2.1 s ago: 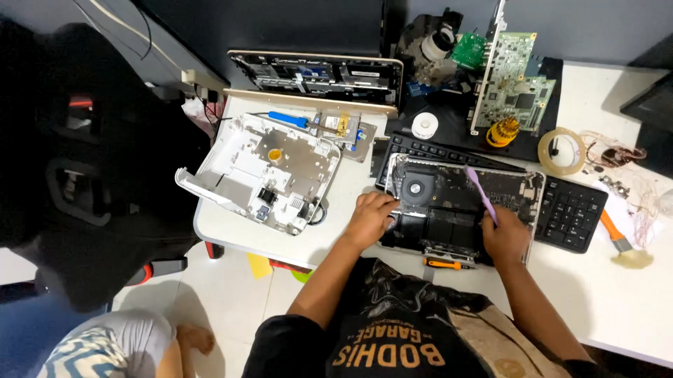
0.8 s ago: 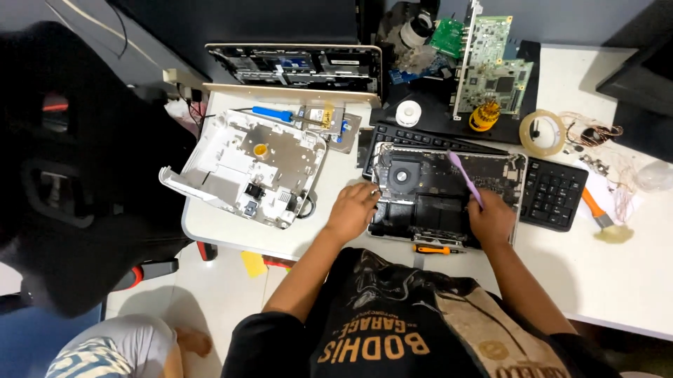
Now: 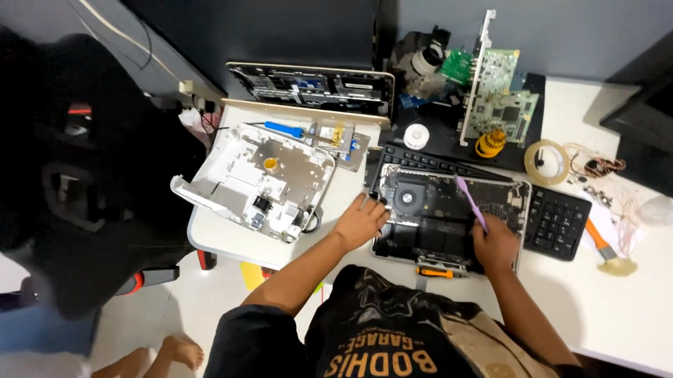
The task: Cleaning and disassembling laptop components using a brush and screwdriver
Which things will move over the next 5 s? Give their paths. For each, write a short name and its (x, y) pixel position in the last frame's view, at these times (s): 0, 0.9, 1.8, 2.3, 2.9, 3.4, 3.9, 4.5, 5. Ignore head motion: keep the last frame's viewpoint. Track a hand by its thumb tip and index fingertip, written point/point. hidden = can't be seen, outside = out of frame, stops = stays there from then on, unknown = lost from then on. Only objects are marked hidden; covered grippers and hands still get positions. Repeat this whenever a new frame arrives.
left hand: (379, 235)/(385, 214) (385, 206)/(382, 203) (382, 213)/(383, 210) (384, 220)/(385, 213) (383, 218)/(383, 211) (385, 217)/(375, 204) (381, 214)/(373, 200) (386, 214)/(378, 203) (387, 212)/(380, 203)

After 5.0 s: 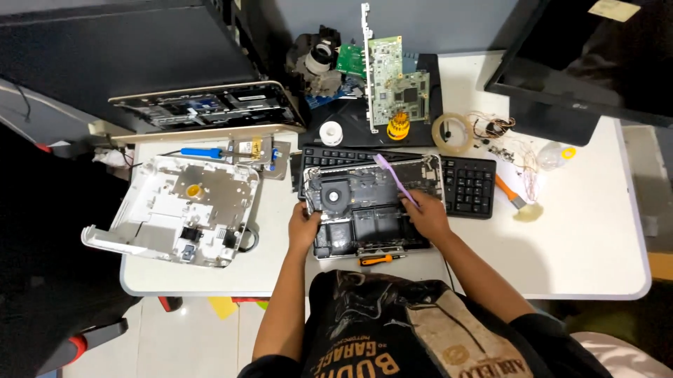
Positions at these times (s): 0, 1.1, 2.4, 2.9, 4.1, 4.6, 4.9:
purple toothbrush: (396, 181) (410, 176) (409, 162) (349, 180) (367, 195) (325, 202) (325, 201)
right hand: (404, 202)/(401, 196) (409, 193)/(411, 198) (414, 186)/(411, 189) (363, 206)/(358, 191) (387, 220)/(379, 206) (348, 220)/(338, 209) (343, 216)/(336, 205)

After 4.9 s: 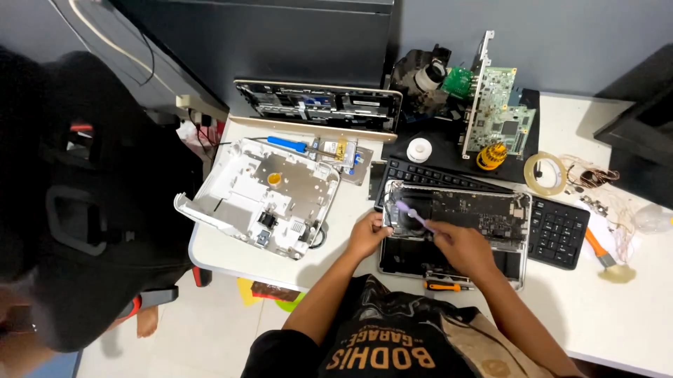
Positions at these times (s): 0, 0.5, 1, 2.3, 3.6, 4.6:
purple toothbrush: (416, 216) (449, 212) (462, 239) (568, 236) stops
small orange screwdriver: (447, 287) (447, 287) (447, 287) (447, 287) (499, 211) (480, 209)
right hand: (436, 236)/(426, 223) (463, 230)/(455, 223) (475, 258)/(464, 248) (465, 285)/(461, 278) (499, 214)/(514, 205) (480, 196)/(501, 223)

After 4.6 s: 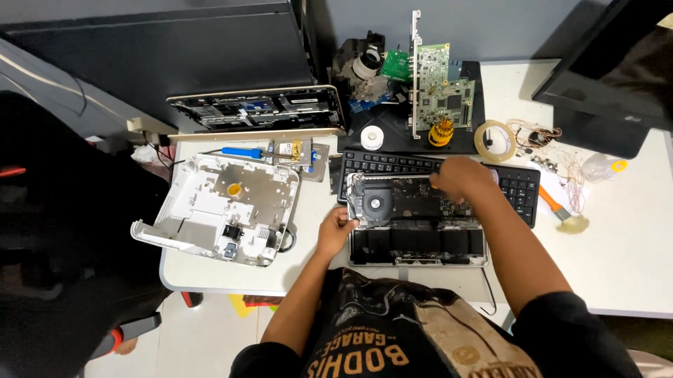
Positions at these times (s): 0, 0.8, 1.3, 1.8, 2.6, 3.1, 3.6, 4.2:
right hand: (431, 174)/(453, 197) (422, 173)/(437, 182) (423, 176)/(423, 180) (428, 182)/(426, 188) (430, 181)/(427, 188) (431, 181)/(428, 188) (429, 183)/(428, 190) (420, 186)/(420, 190)

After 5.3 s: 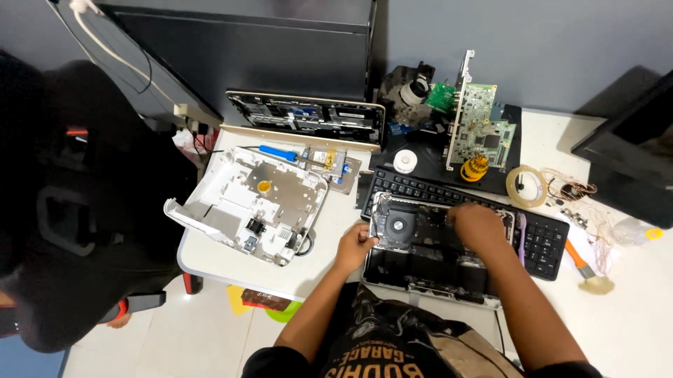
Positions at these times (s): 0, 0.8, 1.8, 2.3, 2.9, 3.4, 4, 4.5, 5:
left hand: (378, 239)/(372, 228) (377, 239)/(372, 229) (375, 227)/(374, 229) (372, 230)/(374, 229) (377, 224)/(372, 218) (387, 213)/(376, 208) (383, 207)/(381, 205) (381, 235)/(370, 219) (379, 235)/(372, 228)
right hand: (463, 220)/(455, 224) (464, 226)/(457, 230) (462, 233)/(448, 230) (461, 233)/(450, 232) (461, 233)/(450, 230) (459, 230)/(453, 230) (460, 228)/(449, 230) (456, 228)/(451, 231) (439, 219)/(433, 220)

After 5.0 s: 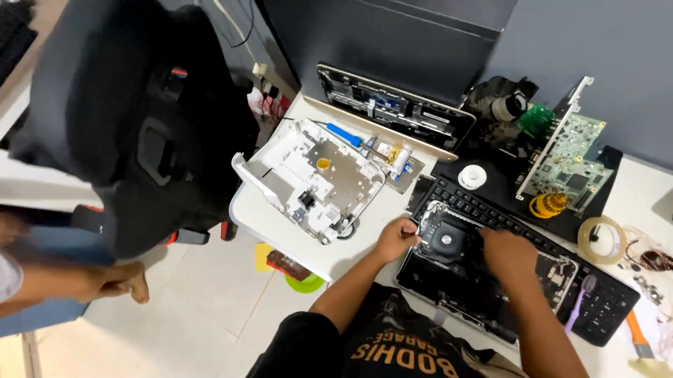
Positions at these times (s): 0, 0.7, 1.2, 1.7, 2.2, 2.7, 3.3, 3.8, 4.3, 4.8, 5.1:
left hand: (421, 238)/(416, 229) (419, 235)/(417, 228) (409, 222)/(414, 222) (419, 233)/(420, 226) (418, 240)/(416, 234) (418, 241)/(417, 236) (420, 220)/(417, 205) (432, 205)/(435, 202) (430, 215)/(431, 216) (422, 219)/(426, 210) (422, 221)/(428, 211)
right hand: (495, 242)/(486, 241) (497, 254)/(495, 250) (492, 256)/(491, 252) stops

